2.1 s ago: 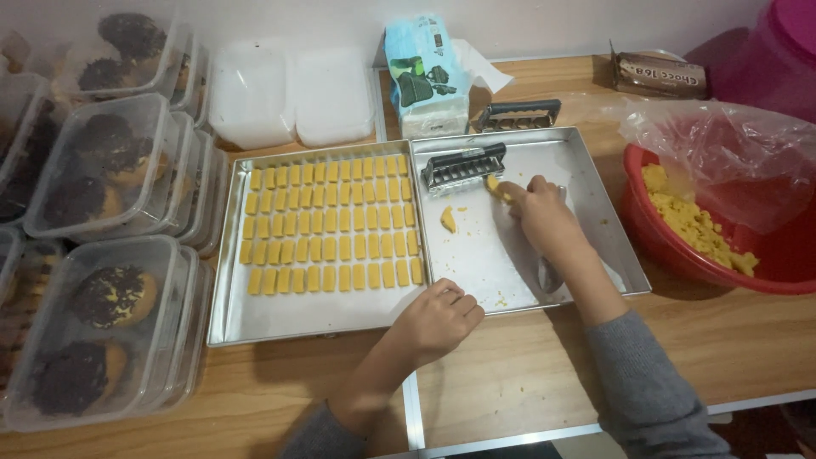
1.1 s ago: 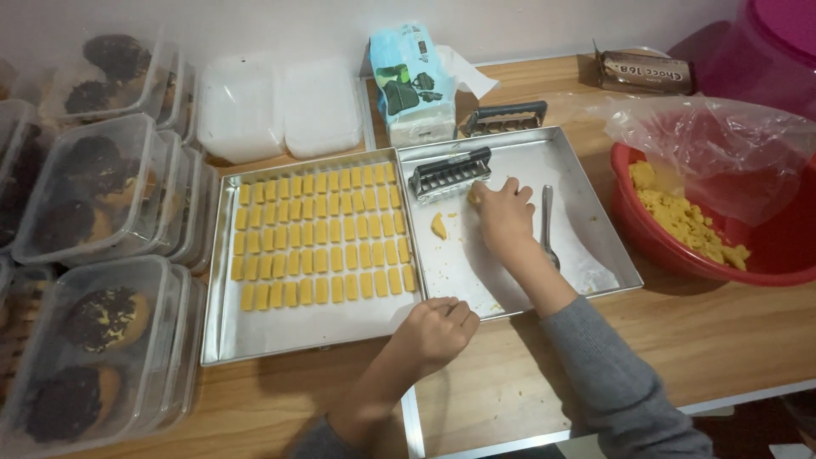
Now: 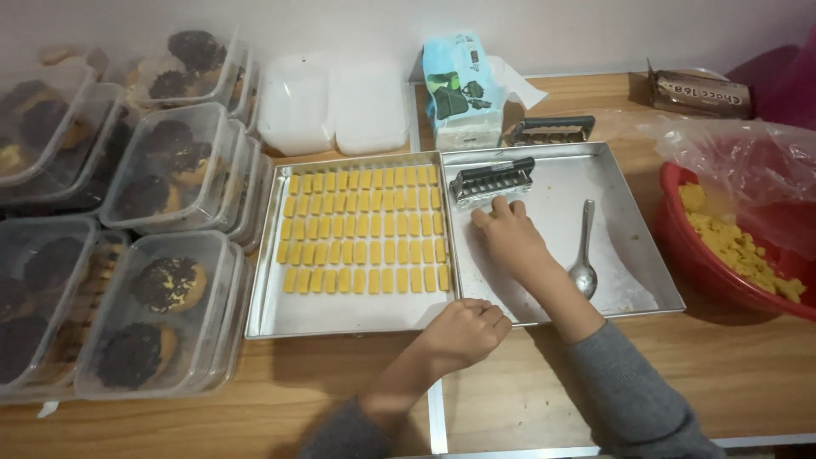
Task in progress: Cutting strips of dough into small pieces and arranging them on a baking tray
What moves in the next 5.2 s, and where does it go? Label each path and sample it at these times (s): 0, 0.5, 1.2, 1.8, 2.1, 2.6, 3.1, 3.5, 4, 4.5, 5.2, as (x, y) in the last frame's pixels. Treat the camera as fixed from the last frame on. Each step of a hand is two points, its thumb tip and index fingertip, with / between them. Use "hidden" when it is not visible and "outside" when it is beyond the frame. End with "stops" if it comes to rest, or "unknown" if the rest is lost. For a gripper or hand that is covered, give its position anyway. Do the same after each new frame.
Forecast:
yellow dough lump: hidden hidden (499, 227) (505, 231) (504, 232) (497, 236) (512, 224) (525, 214) (541, 201) hidden hidden
left hand: (498, 323)/(495, 326) (495, 322)/(493, 325) (495, 321)/(493, 325) (496, 322)/(494, 325) (497, 322)/(494, 325) (497, 322)/(494, 327) (498, 323)/(493, 330) (499, 322)/(495, 328) (479, 321)/(488, 332) stops
right hand: (486, 231)/(480, 224) (511, 244)/(481, 221) (504, 262)/(481, 227) (510, 272)/(492, 213) (506, 262)/(487, 215) (514, 241)/(494, 241) (541, 223)/(530, 213) (519, 244)/(518, 228) (542, 205)/(536, 197) (522, 185)/(540, 202) (515, 220)/(503, 228)

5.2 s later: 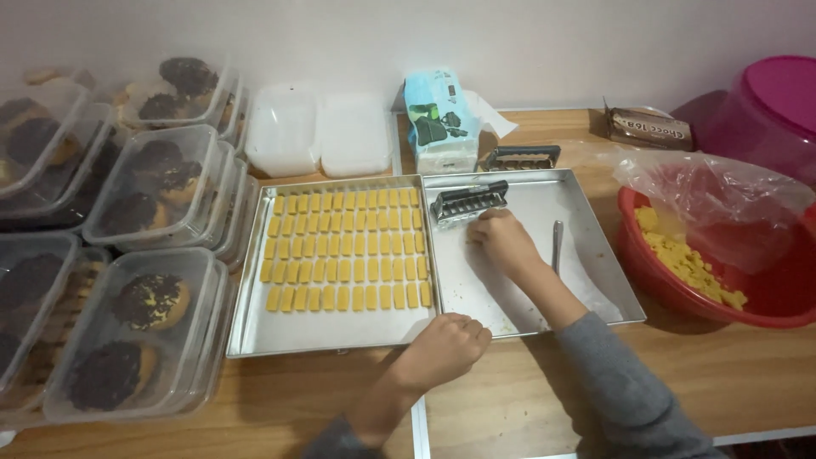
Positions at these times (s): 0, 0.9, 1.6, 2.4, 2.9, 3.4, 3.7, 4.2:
right hand: (492, 240)/(481, 247) (459, 282)/(458, 289) (478, 255)/(468, 250) (484, 289)/(469, 259) (491, 274)/(491, 277) (486, 263)/(471, 248) (486, 265)/(471, 269) (489, 269)/(476, 276)

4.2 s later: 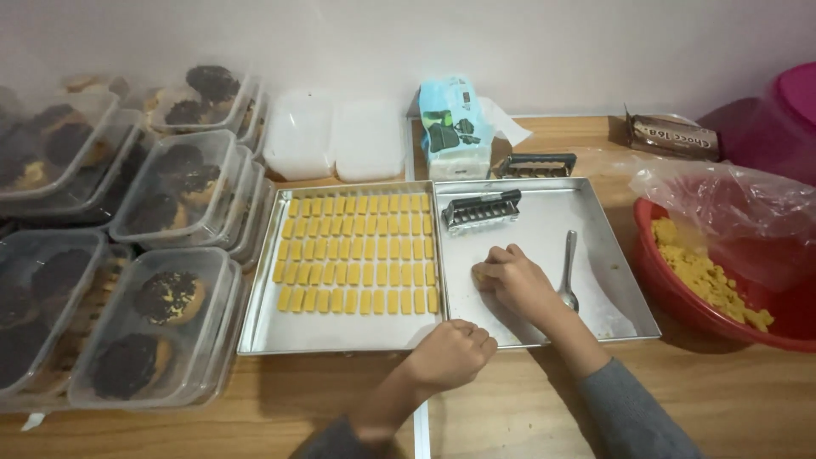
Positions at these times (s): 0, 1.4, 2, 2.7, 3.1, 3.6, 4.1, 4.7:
yellow dough lump: (481, 274) (484, 276) (475, 255) (477, 254) (474, 256) (471, 258) (484, 256) (484, 260)
right hand: (500, 278)/(486, 285) (492, 277)/(487, 285) (479, 255)/(467, 250) (487, 259)/(475, 238) (473, 267)/(469, 247) (473, 264)/(467, 250) (506, 257)/(488, 210) (525, 269)/(506, 209)

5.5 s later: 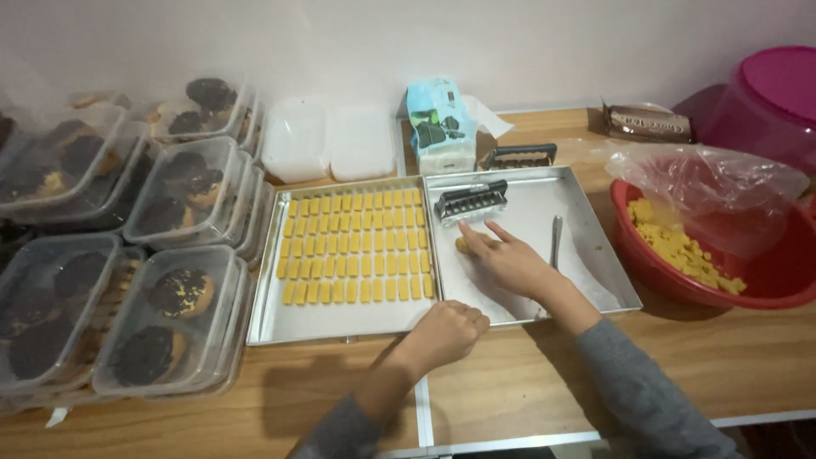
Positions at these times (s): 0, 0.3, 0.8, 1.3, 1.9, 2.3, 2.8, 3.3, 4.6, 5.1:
metal spoon: (555, 258) (555, 258) (555, 258) (555, 258) (555, 258) (555, 258) (552, 259) (492, 248) (495, 248) (498, 242)
left hand: (484, 327)/(479, 328) (483, 324)/(478, 328) (470, 330)/(474, 332) (468, 327)/(472, 332) (467, 327)/(471, 332) (479, 325)/(478, 329) (479, 327)/(477, 330) (470, 328)/(472, 331) stops
right hand: (497, 256)/(460, 223) (472, 259)/(455, 239) (471, 254)/(451, 243) (498, 256)/(468, 219) (490, 253)/(475, 217) (519, 245)/(495, 229) (544, 263)/(538, 266) (501, 249)/(474, 226) (493, 257)/(479, 238) (498, 250)/(487, 237)

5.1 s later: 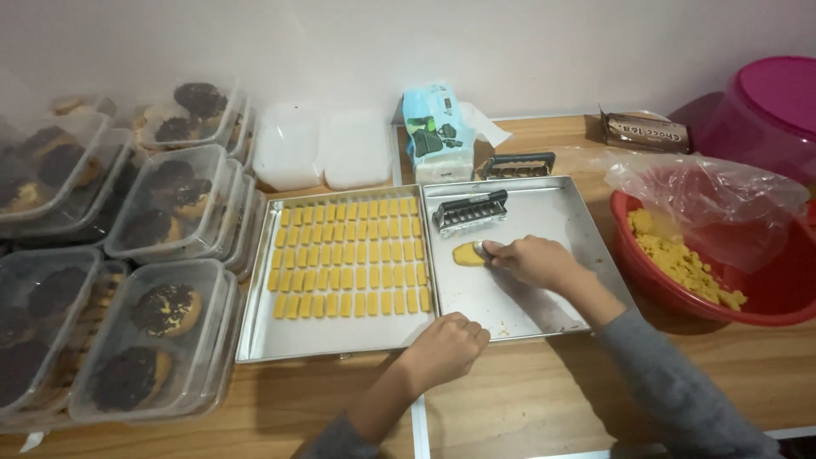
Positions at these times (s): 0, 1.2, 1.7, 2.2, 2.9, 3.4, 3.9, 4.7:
metal spoon: (496, 255) (485, 253) (477, 260) (477, 261) (489, 264) (495, 253) (479, 252) (485, 258)
right hand: (495, 262)/(484, 247) (484, 258)/(472, 248) (480, 266)/(468, 256) (476, 265)/(464, 255) (486, 270)/(476, 258) (493, 260)/(481, 243) (476, 260)/(467, 249) (482, 264)/(471, 253)

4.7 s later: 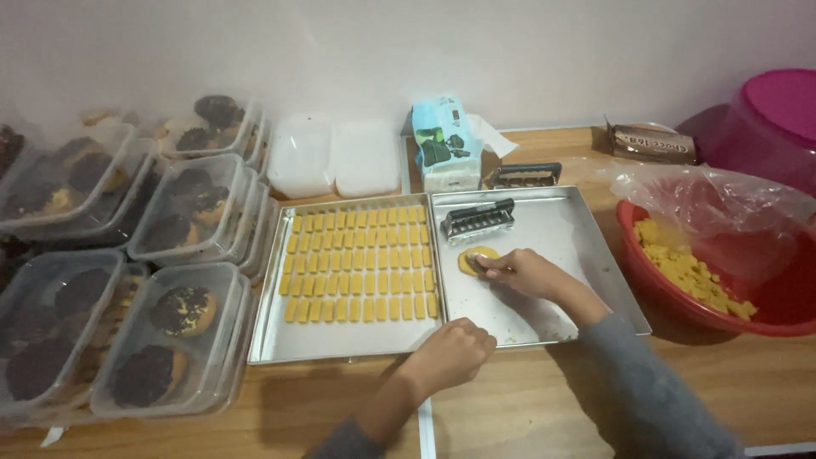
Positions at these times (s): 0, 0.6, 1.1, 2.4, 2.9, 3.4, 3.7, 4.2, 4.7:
left hand: (472, 349)/(476, 350) (473, 350)/(477, 354) (474, 348)/(478, 351) (504, 357)/(484, 321) stops
right hand: (489, 274)/(477, 263) (501, 274)/(491, 259) (502, 270)/(492, 259) (484, 263)/(483, 262) (477, 264)/(476, 263) (474, 272)/(471, 268) (475, 286)/(475, 282) (495, 285)/(489, 278) (500, 274)/(497, 268)

